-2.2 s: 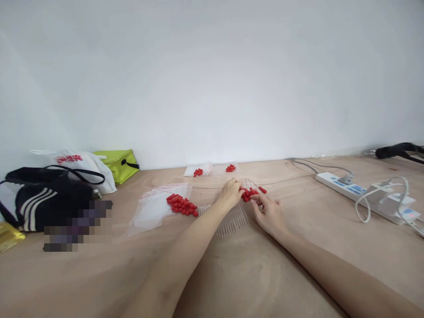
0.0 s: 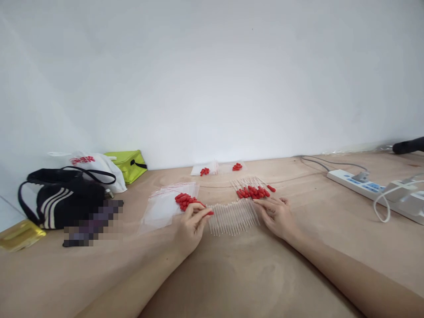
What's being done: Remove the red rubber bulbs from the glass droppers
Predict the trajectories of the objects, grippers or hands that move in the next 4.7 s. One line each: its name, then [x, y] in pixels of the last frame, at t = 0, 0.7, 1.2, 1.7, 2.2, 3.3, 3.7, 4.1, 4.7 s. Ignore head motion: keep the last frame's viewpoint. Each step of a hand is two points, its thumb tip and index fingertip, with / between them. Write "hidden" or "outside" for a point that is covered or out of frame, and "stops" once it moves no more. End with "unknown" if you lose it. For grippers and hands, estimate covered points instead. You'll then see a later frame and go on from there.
red rubber bulb: [209, 214] [178, 192] hidden hidden hidden hidden hidden hidden hidden
glass dropper tube: [253, 202] [254, 212] hidden hidden hidden hidden hidden hidden hidden
red rubber bulb: hidden [240, 193] [239, 192] [239, 192] [222, 213] [227, 228] [213, 225] [182, 188] [178, 196]
glass dropper tube: hidden [234, 185] [235, 192] [236, 201] [237, 210] [238, 228] [255, 209] [257, 209] [256, 213]
left hand: [206, 215]/[211, 209] [180, 188]/[176, 186] [241, 195]/[236, 194] [238, 188]/[237, 190] [216, 217]/[220, 216] [228, 228]/[228, 232] [214, 225]/[217, 225] [182, 193]/[181, 186] [180, 186]/[179, 189]
right hand: [261, 205]/[255, 204] [256, 207]/[253, 207] [265, 196]/[264, 200] [263, 198]/[261, 200] [246, 219]/[243, 204] [244, 227]/[243, 229] [259, 209]/[255, 211] [265, 207]/[261, 206] [257, 206]/[254, 208]

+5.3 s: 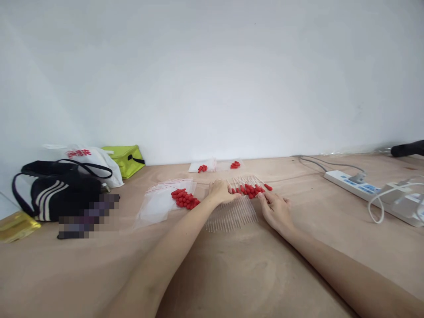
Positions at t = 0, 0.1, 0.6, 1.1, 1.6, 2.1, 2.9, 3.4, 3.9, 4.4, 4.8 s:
red rubber bulb: [234, 191] [233, 190] [219, 194] [219, 220] [221, 225] [209, 223] [176, 188] [175, 189] stops
glass dropper tube: [228, 183] [228, 183] [227, 181] [232, 218] [231, 225] [243, 222] [253, 209] [254, 212] [254, 212] [254, 212] hidden
red rubber bulb: hidden hidden hidden hidden hidden hidden hidden hidden hidden [247, 189] [244, 204]
left hand: [240, 196]/[231, 196] [240, 196]/[232, 197] [218, 199]/[216, 202] [213, 223]/[215, 219] [222, 226]/[221, 227] [209, 224]/[212, 226] [174, 186]/[172, 188] [173, 185]/[173, 184] [209, 224]/[211, 225] [209, 222]/[212, 223] [210, 223]/[213, 213]
right hand: [261, 195]/[258, 203] [261, 195]/[258, 203] [252, 202]/[251, 192] [236, 219]/[231, 214] [236, 224]/[234, 227] [246, 220]/[245, 226] [259, 207]/[254, 206] [248, 210]/[249, 204] [254, 197]/[253, 196] [249, 183]/[250, 189] [246, 204]/[245, 206]

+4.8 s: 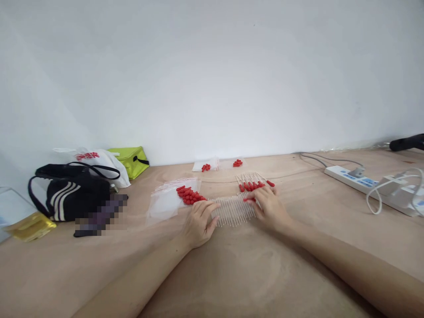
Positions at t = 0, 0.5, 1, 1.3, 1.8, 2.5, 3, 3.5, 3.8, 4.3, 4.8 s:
red rubber bulb: [248, 200] [242, 224] [241, 227] [259, 200] stops
glass dropper tube: [235, 200] [230, 225] [230, 228] [210, 209] [212, 210] [212, 213] hidden hidden hidden hidden hidden
red rubber bulb: hidden hidden hidden hidden hidden hidden [264, 185] [253, 199] [240, 216] [240, 224] [241, 227]
glass dropper tube: hidden hidden hidden hidden hidden hidden [258, 177] [239, 198] [228, 217] [228, 224] [229, 227]
left hand: [216, 218]/[220, 208] [228, 226]/[228, 226] [224, 225]/[226, 230] [204, 214]/[208, 212] [211, 208]/[216, 202] [221, 226]/[221, 214] [216, 224]/[219, 216] [218, 215]/[221, 205] [224, 219]/[226, 215] [224, 222]/[222, 225] [222, 224]/[222, 228]
right hand: [250, 199]/[249, 201] [242, 226]/[239, 224] [245, 230]/[242, 231] [262, 206]/[257, 204] [259, 198]/[261, 201] [262, 185]/[266, 184] [261, 181]/[263, 185] [259, 201]/[258, 202] [247, 216]/[245, 216] [242, 225]/[242, 227] [245, 230]/[244, 232]

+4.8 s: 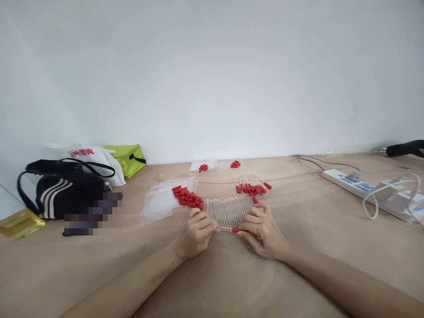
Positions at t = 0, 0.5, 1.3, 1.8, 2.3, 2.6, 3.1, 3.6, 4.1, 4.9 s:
red rubber bulb: [237, 230] [261, 197] [260, 201] stops
glass dropper tube: [224, 229] [205, 203] [206, 212] hidden hidden hidden hidden hidden hidden hidden
red rubber bulb: hidden [262, 188] [262, 188] [263, 188] [260, 183] [240, 209] [233, 218] [232, 222] [241, 219] [263, 199]
glass dropper tube: hidden hidden hidden hidden [254, 175] [225, 207] [221, 219] [222, 223] [220, 220] [216, 209]
left hand: [217, 226]/[217, 229] [199, 210]/[208, 201] [219, 227]/[216, 214] [219, 232]/[219, 213] [216, 223]/[217, 203] [217, 221]/[219, 202] [221, 221]/[221, 220] [222, 220]/[221, 223] [215, 218]/[216, 222] [218, 218]/[224, 208]
right hand: [240, 232]/[239, 234] [263, 201]/[261, 198] [259, 198]/[257, 202] [257, 193]/[260, 191] [264, 189]/[262, 189] [250, 211]/[246, 213] [235, 224]/[234, 215] [236, 223]/[235, 225] [245, 220]/[243, 223] [263, 197]/[263, 201]

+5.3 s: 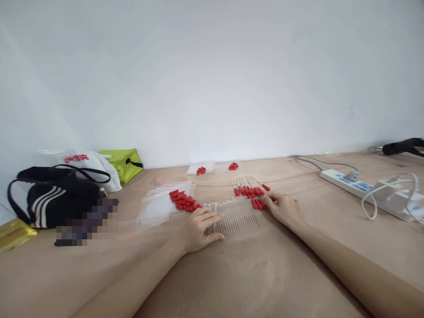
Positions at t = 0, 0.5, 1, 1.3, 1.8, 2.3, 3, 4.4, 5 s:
red rubber bulb: [261, 191] [262, 191] [259, 187] [240, 211] [232, 224] [231, 226] [268, 195] hidden hidden
glass dropper tube: hidden hidden [253, 181] [226, 207] [221, 224] [221, 227] [215, 203] [217, 218] [217, 218]
red rubber bulb: hidden hidden hidden hidden hidden hidden hidden [262, 191] [251, 200]
left hand: [224, 237]/[225, 217] [218, 226]/[223, 215] [218, 224]/[223, 213] [215, 221]/[217, 202] [220, 224]/[221, 223] [218, 225]/[217, 227] [204, 214]/[214, 204] [219, 230]/[220, 216] [215, 222]/[218, 207]
right hand: [266, 197]/[262, 198] [258, 192]/[259, 190] [261, 189]/[259, 190] [248, 212]/[244, 212] [236, 229]/[233, 221] [233, 229]/[231, 228] [266, 197]/[266, 195] [259, 190]/[264, 193] [255, 202]/[254, 205]

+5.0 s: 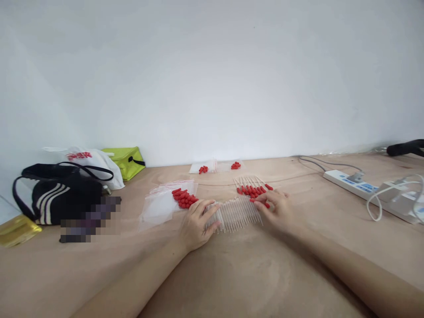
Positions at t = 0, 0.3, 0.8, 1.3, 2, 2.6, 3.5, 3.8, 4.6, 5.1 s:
red rubber bulb: [254, 200] [239, 222] [235, 227] [257, 200] [268, 201] [270, 202] [271, 203] [271, 203] hidden hidden
glass dropper tube: [241, 198] [226, 223] [225, 228] [204, 208] [210, 216] [211, 217] [211, 217] [211, 217] hidden hidden
glass dropper with red bulb: [265, 184] [265, 184] [265, 184] [265, 184] [265, 184] [265, 184] [265, 184] [265, 184] [241, 221] [235, 225]
left hand: [218, 221]/[221, 207] [223, 225]/[226, 220] [225, 226]/[223, 228] [202, 213]/[208, 207] [213, 218]/[215, 213] [218, 237]/[215, 213] [210, 231]/[213, 216] [212, 233]/[213, 215] [217, 228]/[217, 207] [225, 227]/[227, 227]
right hand: [258, 202]/[257, 204] [242, 223]/[240, 224] [239, 229]/[235, 228] [263, 205]/[256, 198] [267, 199]/[268, 201] [271, 198]/[271, 202] [273, 197]/[276, 206] [274, 190]/[278, 193] [253, 219]/[253, 219] [241, 228]/[240, 223]

